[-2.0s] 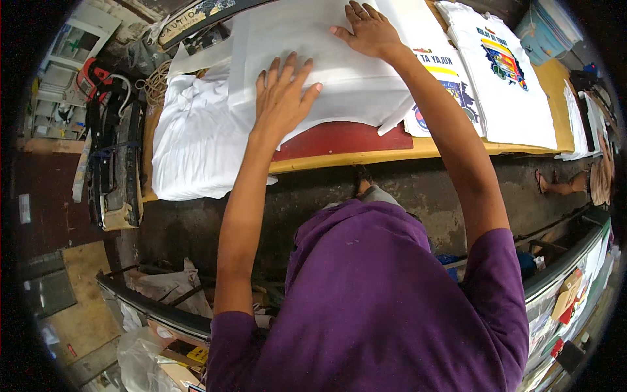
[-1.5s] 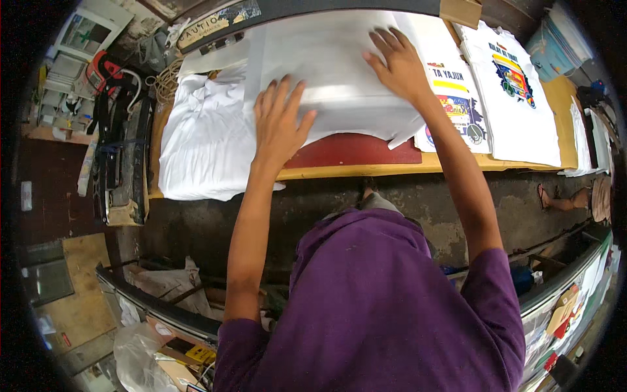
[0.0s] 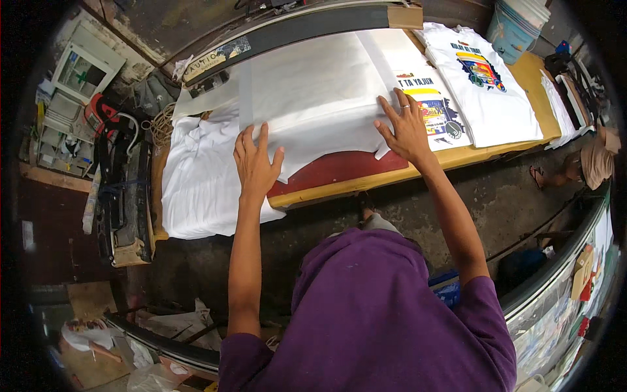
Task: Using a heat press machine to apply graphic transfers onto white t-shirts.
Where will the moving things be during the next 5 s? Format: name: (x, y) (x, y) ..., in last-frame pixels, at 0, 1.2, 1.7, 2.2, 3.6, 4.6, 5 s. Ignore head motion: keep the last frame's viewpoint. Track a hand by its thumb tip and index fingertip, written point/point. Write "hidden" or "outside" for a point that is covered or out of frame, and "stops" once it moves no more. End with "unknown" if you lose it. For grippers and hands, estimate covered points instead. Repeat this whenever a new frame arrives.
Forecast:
black heat press lid with handle: (299, 22) (299, 22) hidden hidden (307, 67) (329, 59) (315, 64)
left hand: (280, 150)/(266, 126) (282, 208)/(275, 199) (255, 222)/(249, 214) (231, 131)/(230, 124) (378, 50)/(360, 52) (329, 39)/(312, 54) (299, 47)/(285, 59)

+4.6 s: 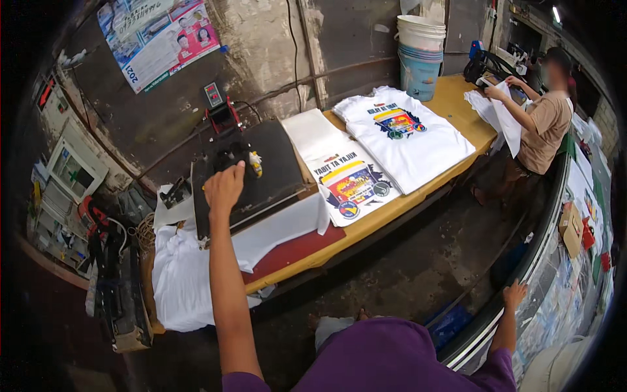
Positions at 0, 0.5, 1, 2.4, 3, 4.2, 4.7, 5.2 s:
left hand: (243, 163)/(237, 175) (226, 173)/(221, 182) (227, 172)/(222, 181) stops

